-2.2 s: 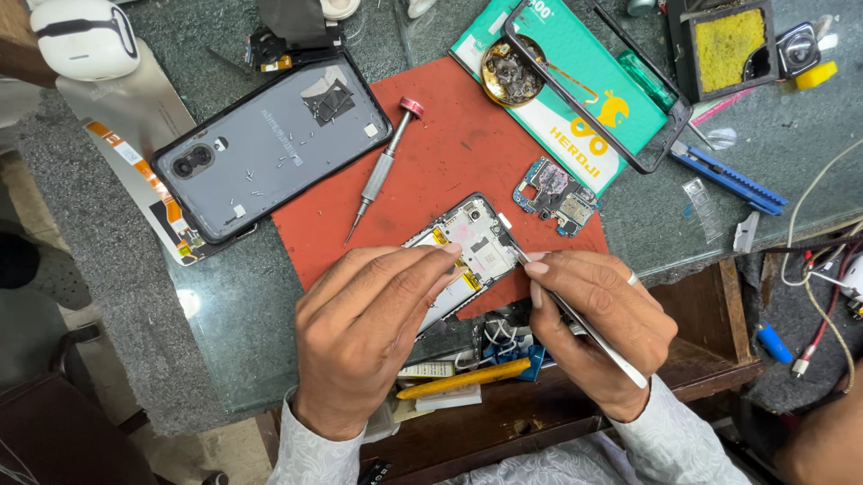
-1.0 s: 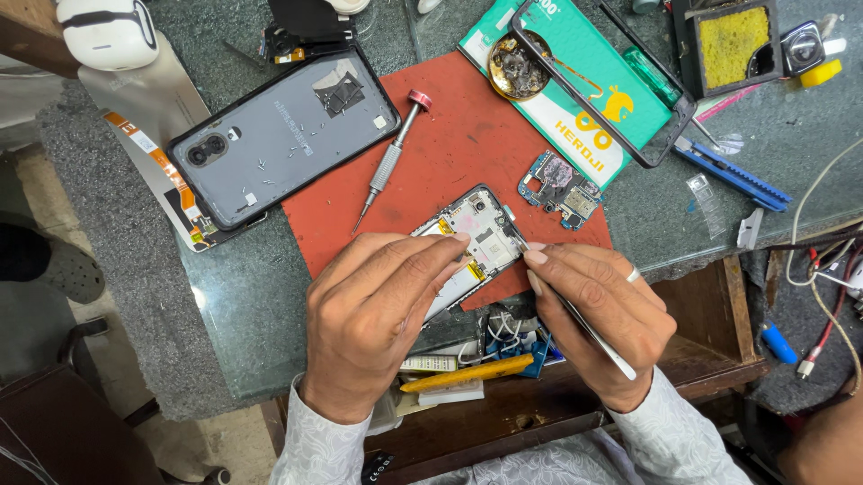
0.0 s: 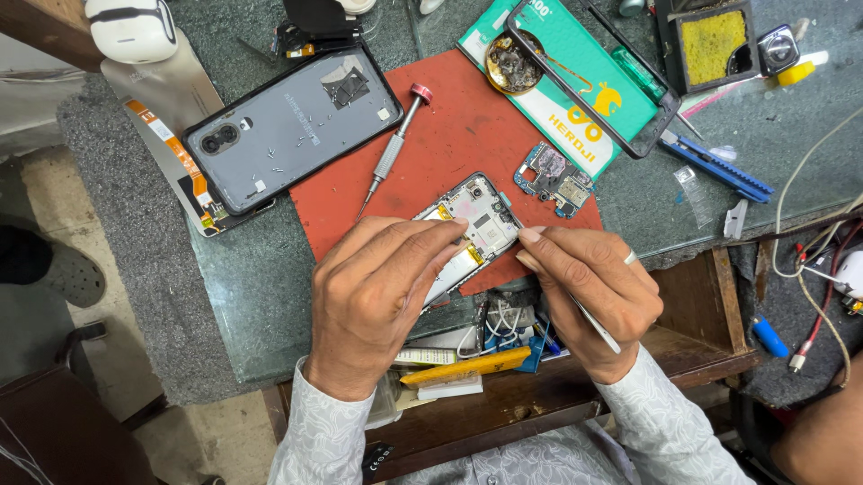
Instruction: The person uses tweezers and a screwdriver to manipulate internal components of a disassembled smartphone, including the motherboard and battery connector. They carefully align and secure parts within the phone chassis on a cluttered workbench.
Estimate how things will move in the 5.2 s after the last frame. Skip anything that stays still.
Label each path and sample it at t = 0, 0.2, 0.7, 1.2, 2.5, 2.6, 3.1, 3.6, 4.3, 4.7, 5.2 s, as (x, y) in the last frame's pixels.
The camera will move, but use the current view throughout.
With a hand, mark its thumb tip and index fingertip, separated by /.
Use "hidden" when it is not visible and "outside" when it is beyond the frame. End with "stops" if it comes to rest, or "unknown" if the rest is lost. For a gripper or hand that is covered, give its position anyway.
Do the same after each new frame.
metal tweezers: (569, 292) (578, 279) (572, 288) (597, 268) (585, 276) (584, 274) (586, 276) (591, 278) (604, 278) (612, 262) (618, 283)
left hand: (454, 248)/(454, 222) (455, 247)/(453, 224) (451, 249)/(454, 224) (453, 251)/(452, 225) (483, 246)/(503, 201) (489, 246)/(508, 201) (491, 236)/(502, 209) (488, 234)/(499, 206) (479, 218)/(477, 193) (493, 260)/(500, 237) (520, 291)/(520, 271)
right hand: (523, 251)/(529, 231) (533, 241)/(541, 226) (525, 252)/(531, 234) (547, 230)/(550, 207) (546, 250)/(545, 233) (548, 247)/(546, 230) (549, 245)/(546, 233) (547, 250)/(551, 240) (554, 250)/(564, 235) (567, 260)/(569, 221) (572, 264)/(574, 239)

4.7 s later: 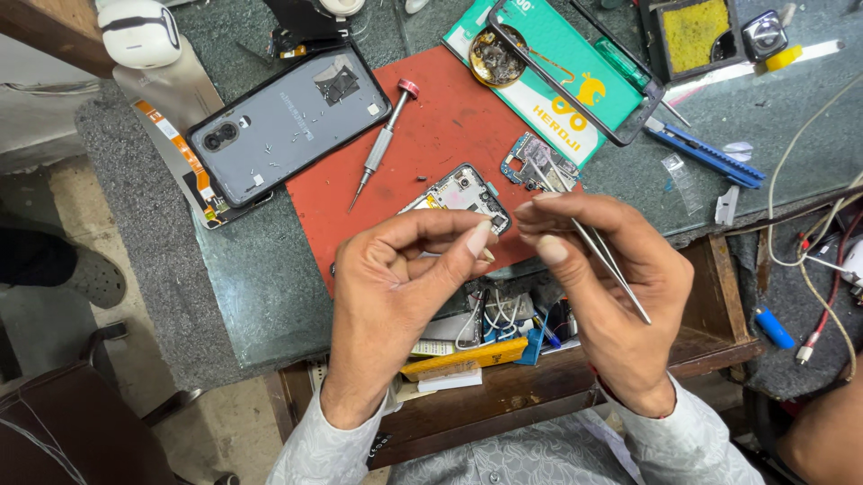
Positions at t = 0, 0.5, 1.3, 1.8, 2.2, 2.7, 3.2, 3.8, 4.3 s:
metal tweezers: (592, 241) (598, 261) (630, 263) (632, 254) (630, 237) (626, 225) (616, 217) (616, 216) (597, 184)
tiny dark square component: hidden (518, 251) (514, 247) (511, 244) (514, 246) (514, 246) (509, 244) (508, 240) (495, 205)
left hand: (476, 241)/(485, 221) (503, 271)/(506, 255) (482, 258)/(479, 232) (482, 278)/(497, 244) (491, 275)/(504, 247) (487, 277)/(502, 246) (481, 276)/(494, 246) (478, 275)/(494, 243) (487, 256)/(475, 225)
right hand: (549, 241)/(550, 204) (554, 245)/(555, 220) (598, 245)/(574, 196) (600, 257)/(592, 237) (607, 240)/(595, 224) (604, 226)/(613, 214) (589, 219)/(597, 212) (587, 218)/(603, 207) (560, 188)/(613, 164)

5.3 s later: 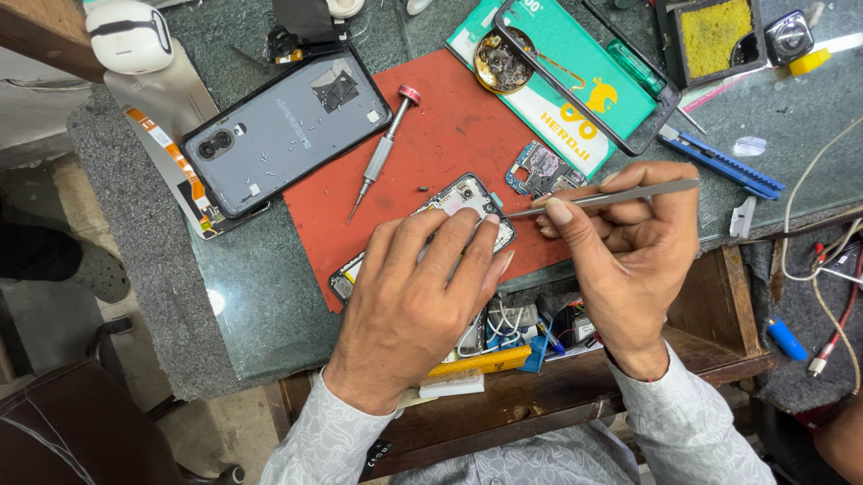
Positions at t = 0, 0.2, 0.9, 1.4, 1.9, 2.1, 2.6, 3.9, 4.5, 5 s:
metal tweezers: (601, 199) (602, 201) (596, 254) (592, 259) (588, 260) (588, 260) (588, 260) (597, 262) (616, 251) (632, 229)
left hand: (503, 264)/(489, 226) (499, 254)/(490, 220) (495, 259)/(489, 223) (498, 261)/(480, 231) (496, 262)/(480, 233) (495, 263)/(480, 234) (494, 262)/(478, 234) (494, 263)/(477, 237) (437, 239)/(422, 214) (432, 208)/(420, 169)
right hand: (563, 204)/(620, 187) (562, 205)/(617, 196) (552, 234)/(578, 230) (547, 234)/(576, 231) (541, 239)/(567, 233) (544, 237)/(567, 233) (543, 236)/(566, 232) (550, 242)/(576, 239) (561, 236)/(587, 225) (590, 220)/(610, 211)

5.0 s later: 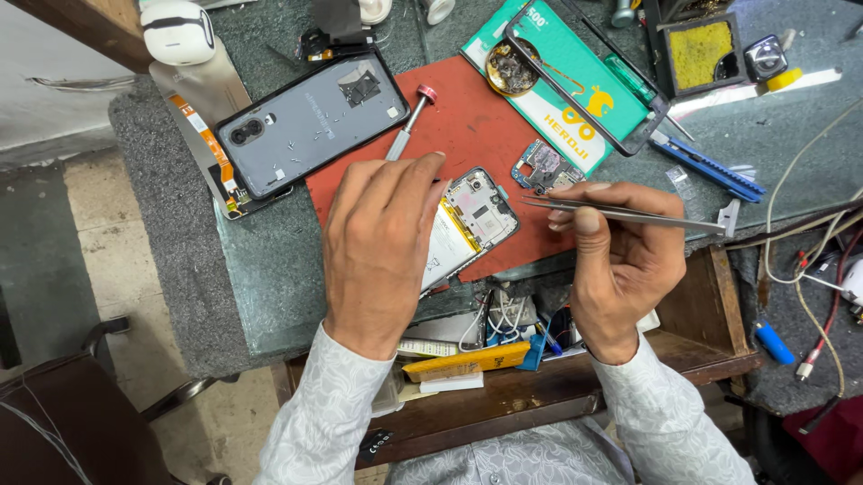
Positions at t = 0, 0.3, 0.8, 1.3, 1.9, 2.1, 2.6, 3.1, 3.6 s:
metal tweezers: (623, 214) (632, 213) (574, 291) (597, 319) (607, 366) (586, 316) (543, 216) (538, 228) (564, 239)
tiny black phone component: hidden hidden hidden (521, 337) (526, 323) (519, 285) (503, 202) stops
left hand: (442, 192)/(433, 156) (432, 186)/(425, 162) (494, 343)/(501, 347) (522, 380)/(515, 368) (509, 328)/(478, 257) (512, 328)/(481, 259) (490, 266)/(472, 226) stops
right hand: (585, 206)/(603, 199) (600, 206)/(612, 199) (545, 306)/(513, 292) (540, 331)/(529, 316) (537, 323)/(545, 305) (560, 272)/(559, 263) (529, 208)/(514, 195) (523, 218)/(508, 199) (548, 208)/(542, 186)

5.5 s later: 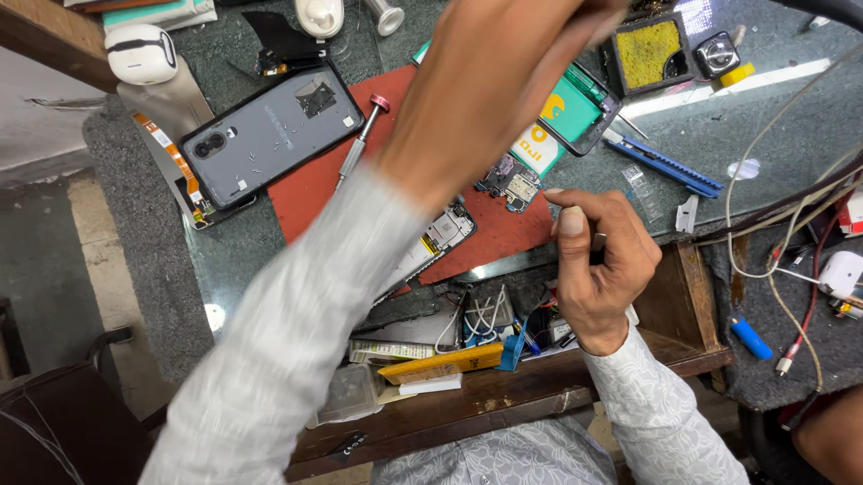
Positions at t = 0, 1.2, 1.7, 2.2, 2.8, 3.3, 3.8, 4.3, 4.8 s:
metal tweezers: (597, 236) (571, 247) (572, 245) (596, 239) (540, 273) (552, 270) (550, 216) stops
right hand: (569, 204)/(557, 195) (543, 211)/(540, 204) (546, 209)/(540, 201) (570, 211)/(549, 197) (515, 231)/(504, 218) (521, 219)/(518, 209) (507, 208)/(544, 182) (506, 212)/(540, 177) (507, 211)/(544, 187)

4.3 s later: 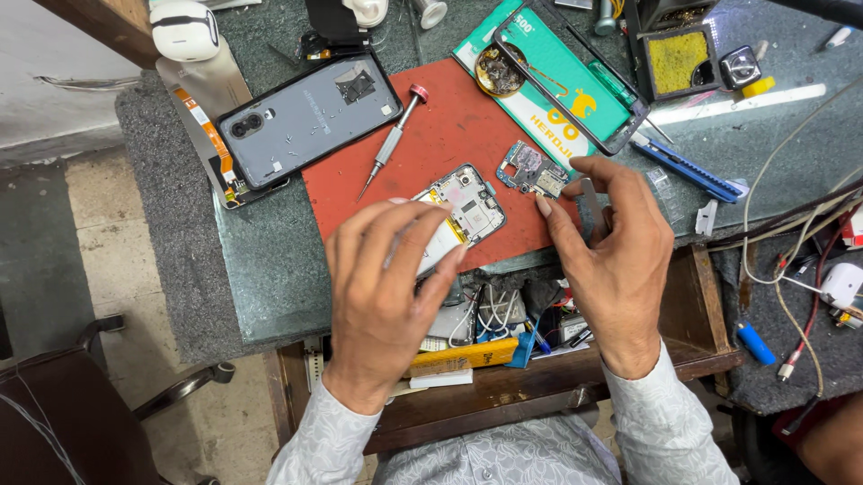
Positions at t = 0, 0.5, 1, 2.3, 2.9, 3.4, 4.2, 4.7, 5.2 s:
metal tweezers: (591, 209) (587, 207) (534, 287) (529, 294) (524, 297) (538, 310) (550, 229) (565, 210) (565, 202)
blue phone motherboard: (533, 171) (533, 171) (499, 194) (485, 197) (481, 192) (475, 193) (474, 195) stops
left hand: (463, 254)/(445, 212) (482, 269)/(469, 208) (468, 275)/(462, 258) (487, 242)/(456, 168) (489, 244)/(449, 150) (488, 243)/(445, 146) (500, 242)/(448, 151) (494, 239)/(439, 145) (490, 241)/(435, 140)
right hand: (545, 201)/(579, 168) (544, 200)/(582, 178) (517, 229)/(517, 225) (520, 242)/(499, 224) (516, 241)/(496, 219) (532, 244)/(511, 219) (510, 212)/(512, 196) (506, 209)/(504, 201) (505, 205)/(507, 206)

